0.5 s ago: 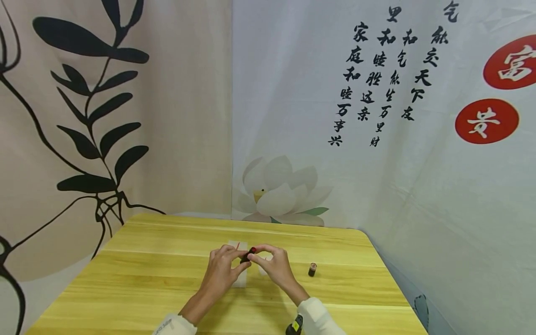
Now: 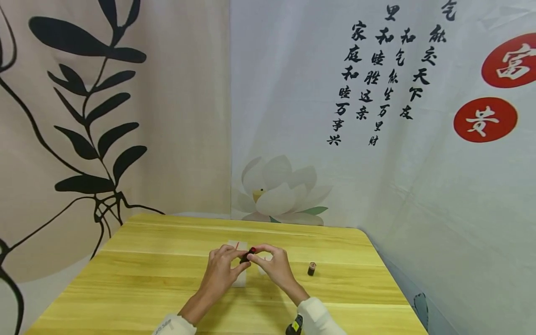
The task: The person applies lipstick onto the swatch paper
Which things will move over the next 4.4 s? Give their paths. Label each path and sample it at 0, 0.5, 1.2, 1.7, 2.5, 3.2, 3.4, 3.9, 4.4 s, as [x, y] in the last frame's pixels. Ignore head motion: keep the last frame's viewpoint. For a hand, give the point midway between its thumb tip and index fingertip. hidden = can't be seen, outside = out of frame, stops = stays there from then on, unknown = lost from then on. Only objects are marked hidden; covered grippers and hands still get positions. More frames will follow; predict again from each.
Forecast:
small dark lipstick cap: [312, 269] [312, 269] [310, 269] [310, 270] [274, 244] [262, 248] [260, 248] [255, 252] [254, 254]
right hand: [245, 253] [262, 251] [305, 265] [303, 269] [270, 243] [257, 248] [256, 249] [251, 253] [248, 255]

